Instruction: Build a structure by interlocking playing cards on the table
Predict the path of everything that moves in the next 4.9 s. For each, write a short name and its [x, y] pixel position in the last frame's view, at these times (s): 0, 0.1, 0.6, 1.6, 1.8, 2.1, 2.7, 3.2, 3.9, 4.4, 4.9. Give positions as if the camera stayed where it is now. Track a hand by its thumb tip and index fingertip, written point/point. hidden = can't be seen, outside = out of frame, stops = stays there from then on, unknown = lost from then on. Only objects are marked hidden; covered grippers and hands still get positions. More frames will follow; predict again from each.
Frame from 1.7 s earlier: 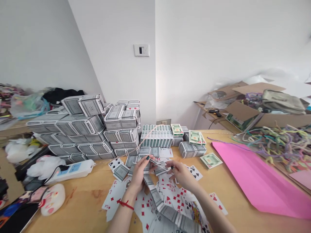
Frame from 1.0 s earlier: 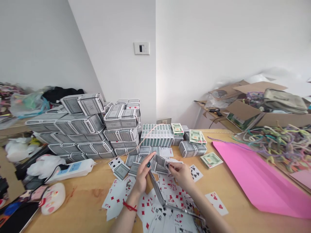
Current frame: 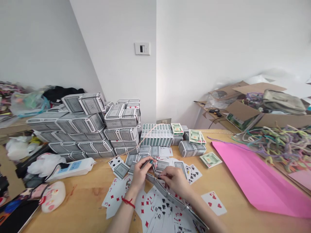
gray-backed playing card: hidden hidden hidden hidden hidden hidden [164, 164] [163, 166] [174, 161] [172, 164] [172, 163]
left hand: [153, 163]/[154, 161] [152, 162]/[153, 161] [154, 164]/[156, 162] [155, 165]/[159, 163] [155, 165]/[158, 162] [150, 164]/[152, 161] [146, 166]/[148, 161] [145, 164]/[146, 159] [147, 163]/[146, 158] [148, 166]/[149, 166] [150, 170]/[155, 165]
right hand: [161, 176]/[162, 180] [161, 173]/[162, 173] [168, 167]/[172, 154] [167, 176]/[159, 168] [166, 175]/[159, 168] [155, 180]/[155, 167] [154, 185]/[155, 169] [165, 173]/[164, 168] [170, 166]/[172, 158] [175, 166]/[175, 162] [177, 166]/[174, 157]

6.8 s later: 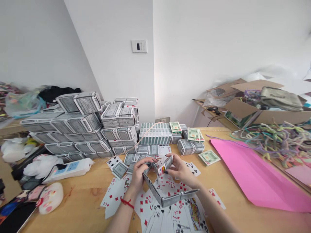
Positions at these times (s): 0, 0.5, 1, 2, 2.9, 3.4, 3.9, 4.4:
gray-backed playing card: [169, 162] [166, 165] [165, 166] [161, 172] [167, 166] [168, 166] [168, 167] [163, 167]
left hand: [149, 167]/[153, 164] [150, 168]/[154, 164] [150, 169]/[154, 165] [153, 172]/[160, 166] [150, 170]/[155, 164] [151, 170]/[156, 165] [152, 171]/[158, 166] [149, 168]/[154, 163]
right hand: [167, 171]/[167, 158] [162, 176]/[165, 162] [163, 175]/[164, 164] [158, 180]/[161, 171] [165, 172]/[167, 164] [165, 172]/[169, 165] [164, 172]/[169, 166] [159, 178]/[165, 154]

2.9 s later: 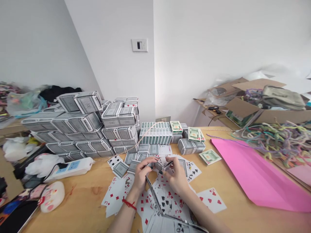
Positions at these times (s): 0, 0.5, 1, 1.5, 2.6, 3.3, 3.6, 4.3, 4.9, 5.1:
gray-backed playing card: [168, 165] [169, 165] [169, 166] [164, 166] [162, 167] [159, 164] stops
gray-backed joker card: [183, 167] [183, 167] [183, 167] [183, 167] [178, 164] [177, 150] [177, 150] [174, 155] [172, 160] [171, 161]
left hand: [151, 170]/[156, 163] [152, 169]/[157, 164] [153, 170]/[158, 165] [150, 167]/[155, 163] [146, 167]/[149, 161] [143, 166]/[145, 159] stops
right hand: [166, 171]/[168, 163] [166, 171]/[170, 165] [165, 171]/[170, 166] [160, 177]/[166, 153] [182, 162]/[182, 162] [182, 153]/[180, 148] [180, 157]/[176, 150] [181, 154]/[178, 159] [177, 157]/[174, 162] [176, 158]/[173, 163]

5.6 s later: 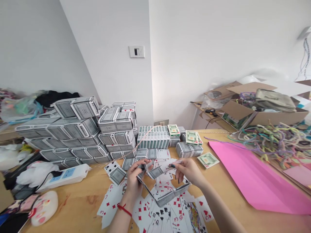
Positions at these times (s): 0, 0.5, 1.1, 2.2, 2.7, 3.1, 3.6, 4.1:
gray-backed playing card: [155, 173] [154, 175] [152, 175] [151, 177] [150, 180] [150, 180] [152, 181] [155, 179]
gray-backed joker card: [168, 166] [166, 167] [165, 169] [163, 177] [162, 183] [161, 184] [162, 183] [166, 177]
left hand: [143, 170]/[144, 165] [146, 173]/[147, 164] [146, 171]/[146, 164] [144, 169]/[145, 164] [143, 168]/[145, 164] [142, 168]/[145, 164] [146, 169]/[150, 165] [148, 171]/[152, 167]
right hand: [173, 163]/[172, 169] [171, 165]/[171, 171] [169, 166]/[170, 173] [173, 176]/[177, 183] [170, 180]/[175, 188] [167, 183]/[173, 193] [165, 183]/[168, 191] [166, 178]/[174, 187]

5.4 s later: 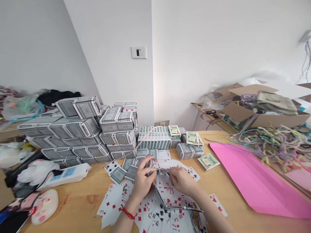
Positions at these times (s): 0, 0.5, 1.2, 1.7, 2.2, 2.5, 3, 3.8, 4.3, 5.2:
gray-backed playing card: [159, 171] [159, 175] [163, 174] [159, 177] [157, 179] [157, 178] [157, 170] [158, 170] [173, 162] [164, 171]
gray-backed joker card: [166, 171] [164, 177] [172, 167] [167, 172] [163, 175] [163, 174] [160, 164] [164, 163] [180, 152] [174, 165]
left hand: [155, 171]/[159, 172] [157, 173]/[160, 176] [160, 179]/[166, 165] [162, 180]/[169, 175] [163, 179]/[161, 188] unknown
right hand: [172, 175]/[170, 181] [163, 185]/[166, 184] [175, 166]/[173, 171] [171, 171]/[165, 175] [168, 174]/[159, 176] [169, 173]/[160, 175] [171, 169]/[161, 165] [169, 165]/[167, 167] [184, 153]/[185, 157] [173, 166]/[173, 165]

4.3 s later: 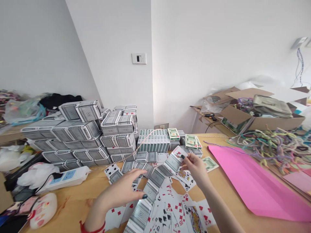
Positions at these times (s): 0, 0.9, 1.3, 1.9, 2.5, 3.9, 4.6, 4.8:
gray-backed playing card: [172, 164] [163, 173] [164, 172] [164, 171] [164, 171] [164, 171] [162, 177] [163, 178]
gray-backed joker card: [179, 154] [173, 168] [174, 167] [175, 167] [177, 166] [178, 166] [174, 170] [175, 170]
left hand: [141, 194]/[148, 172] [167, 181]/[161, 164] [166, 183]/[160, 165] [164, 181]/[162, 163] [163, 181]/[162, 164] [162, 179]/[159, 161] [158, 177]/[161, 169] [157, 178]/[161, 171]
right hand: [183, 156]/[184, 160] [172, 168]/[172, 167] [173, 165]/[176, 170] [174, 165]/[179, 170] [179, 163]/[182, 168] [179, 164]/[180, 167] [175, 168]/[175, 169] [176, 168]/[175, 169]

